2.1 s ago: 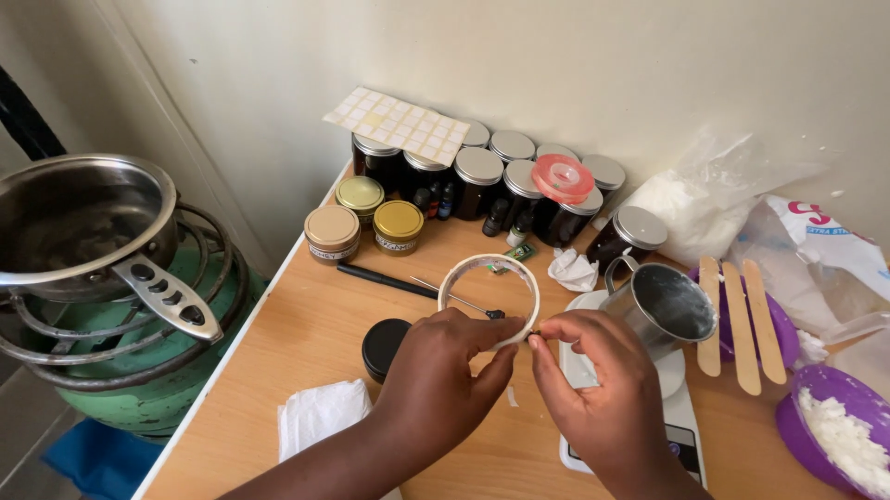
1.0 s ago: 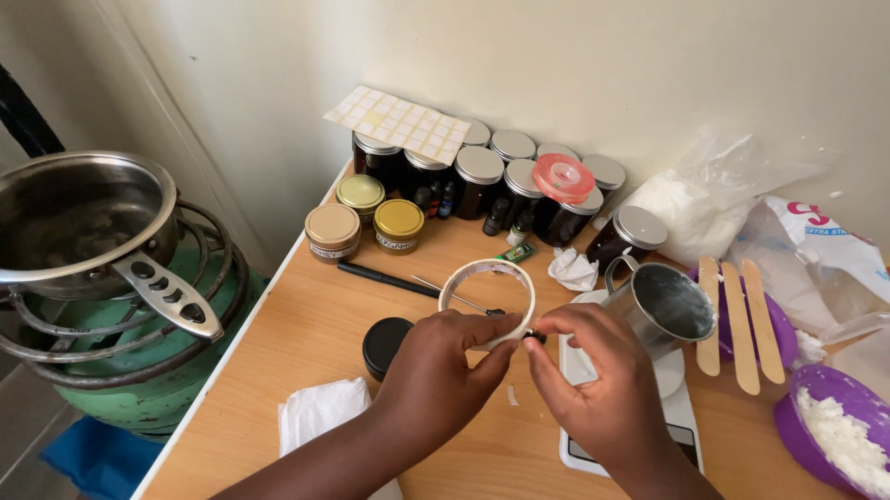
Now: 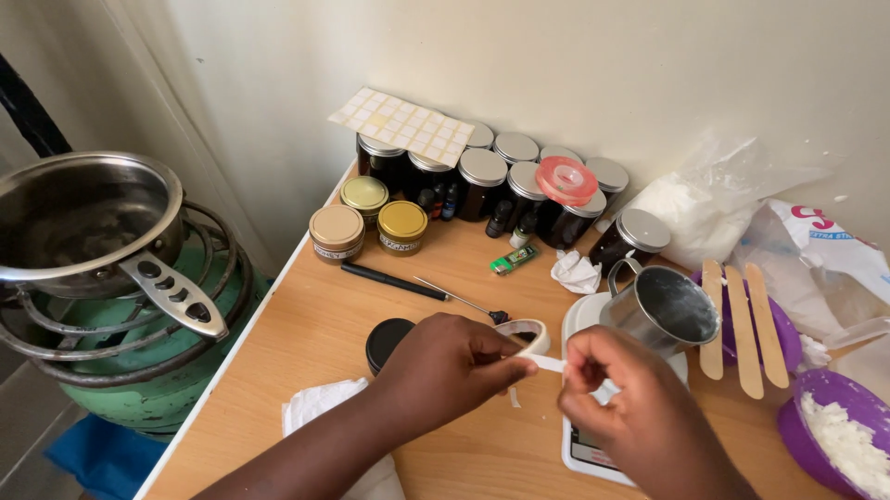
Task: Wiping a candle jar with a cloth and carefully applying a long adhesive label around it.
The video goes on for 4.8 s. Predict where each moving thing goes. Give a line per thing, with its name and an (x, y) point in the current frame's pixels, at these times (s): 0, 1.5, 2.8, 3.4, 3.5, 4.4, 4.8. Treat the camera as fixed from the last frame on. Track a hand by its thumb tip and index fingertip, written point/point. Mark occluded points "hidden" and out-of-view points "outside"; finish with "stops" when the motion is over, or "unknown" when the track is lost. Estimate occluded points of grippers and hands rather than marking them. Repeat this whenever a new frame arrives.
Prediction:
white tape roll: (512, 344) (505, 345) (491, 328) (489, 311) (490, 311) (478, 318) (500, 351)
white adhesive strip: (545, 362) (575, 338) (570, 349) (542, 366) (542, 360) (557, 323) (575, 335)
left hand: (537, 362)/(491, 389) (515, 344)/(495, 370) (516, 347)/(515, 343) (521, 347)/(498, 359) (523, 346)/(497, 359) (506, 329)/(493, 343) (510, 352)/(519, 362)
right hand: (571, 393)/(578, 390) (638, 336)/(633, 346) (651, 343)/(634, 367) (542, 354)/(543, 343) (538, 354)/(539, 342) (606, 329)/(602, 323) (640, 319)/(642, 293)

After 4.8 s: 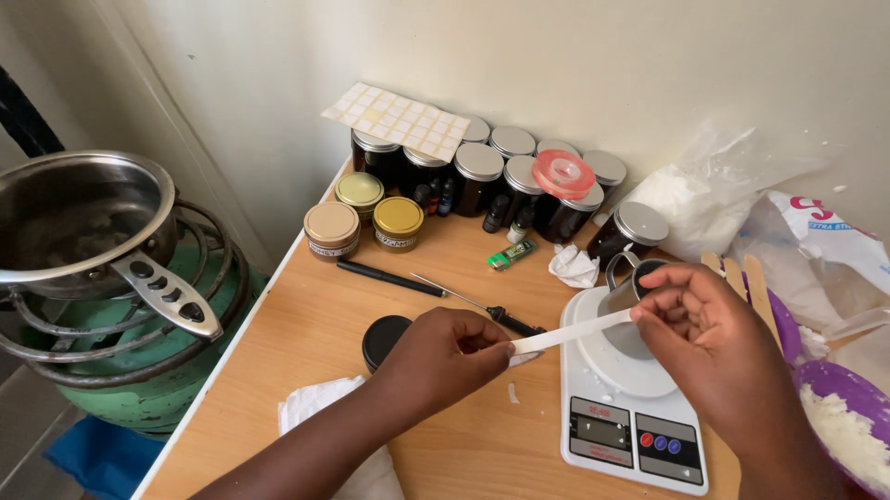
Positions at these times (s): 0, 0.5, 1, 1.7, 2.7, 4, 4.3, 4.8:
white tape roll: (498, 347) (491, 346) (491, 343) (486, 342) (494, 297) (489, 323) (490, 338) (500, 334)
white adhesive strip: (573, 331) (574, 337) (577, 336) (574, 335) (543, 390) (514, 400) (511, 397) (512, 412)
left hand: (508, 349)/(518, 358) (509, 349)/(508, 362) (513, 352)/(511, 362) (506, 345)/(503, 359) (508, 345)/(509, 347) (503, 363)/(503, 358) (502, 367)/(500, 362) (510, 369)/(505, 369)
right hand: (639, 313)/(641, 287) (643, 331)/(662, 306) (652, 331)/(683, 322) (648, 323)/(680, 321) (552, 341)/(546, 338) (519, 362)/(525, 365) (519, 370)/(525, 373) (528, 379)/(528, 380)

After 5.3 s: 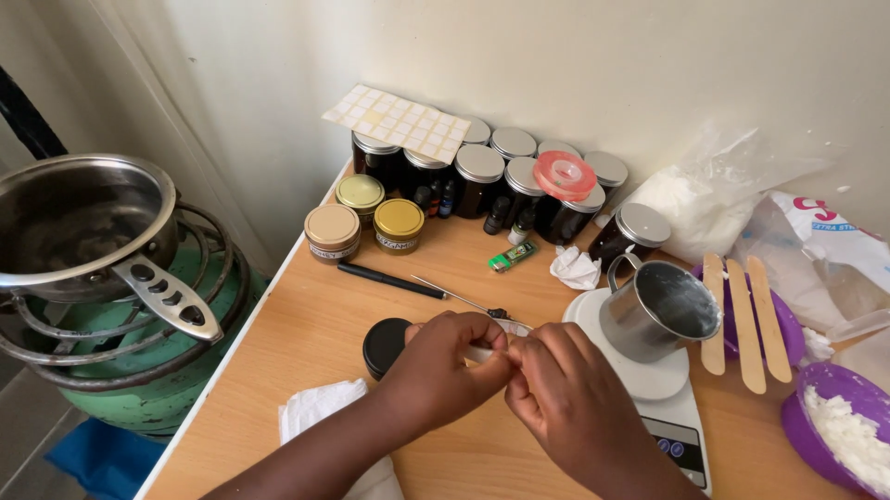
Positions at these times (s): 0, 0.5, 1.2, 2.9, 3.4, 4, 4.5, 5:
white tape roll: (496, 343) (492, 347) (495, 354) (527, 384) stops
white adhesive strip: (512, 367) (519, 403) (518, 364) (614, 329) (598, 335) (552, 326) (521, 347) (538, 332)
right hand: (523, 368)/(509, 349) (525, 366)/(523, 362) (521, 382)/(519, 371) (640, 287)/(620, 285) (626, 296)/(607, 291) (606, 314)/(597, 292) (560, 350)/(553, 328) (602, 339)/(595, 317)

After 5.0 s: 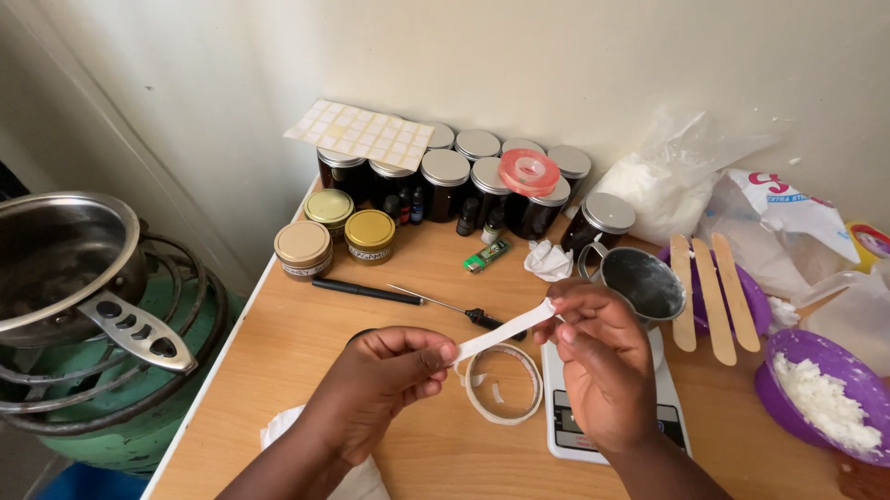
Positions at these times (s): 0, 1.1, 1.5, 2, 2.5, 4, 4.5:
white adhesive strip: (506, 331) (494, 336) (486, 337) (435, 361) (383, 393) (430, 300) (415, 377)
left hand: (452, 352)/(456, 350) (443, 358)/(443, 349) (437, 365)/(441, 360) (389, 383)/(388, 365) (342, 417)/(349, 420) (413, 318)/(403, 311) (373, 354)/(371, 359)
right hand: (566, 332)/(558, 310) (547, 304)/(550, 314) (529, 314)/(549, 309) (475, 357)/(475, 330) (418, 397)/(419, 395) (456, 302)/(453, 299) (459, 398)/(460, 394)

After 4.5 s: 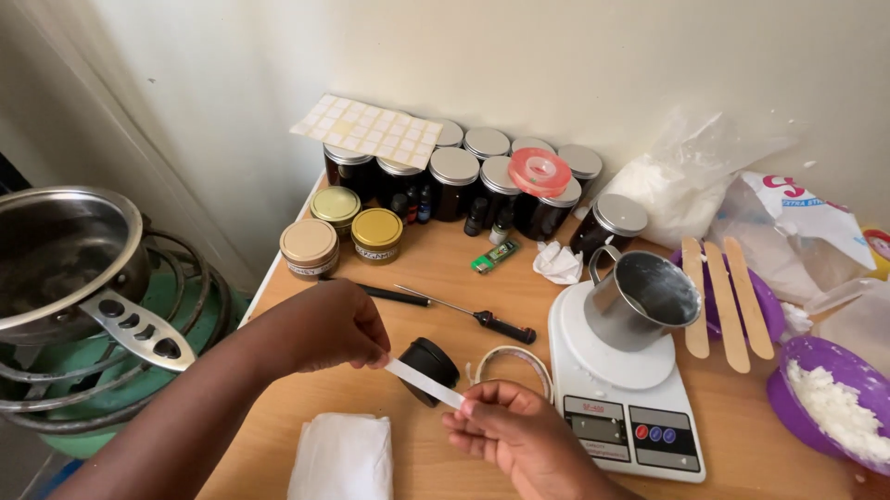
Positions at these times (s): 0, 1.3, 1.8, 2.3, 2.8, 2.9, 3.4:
white adhesive strip: (424, 383) (433, 381) (433, 397) (442, 384) stops
left hand: (382, 360)/(380, 365) (396, 365)/(384, 370) (399, 382)/(391, 384) (403, 378)/(397, 382) stops
right hand: (468, 406)/(469, 400) (475, 389)/(475, 392) (475, 389)/(477, 399) (489, 379)/(483, 387) (493, 379)/(494, 386) stops

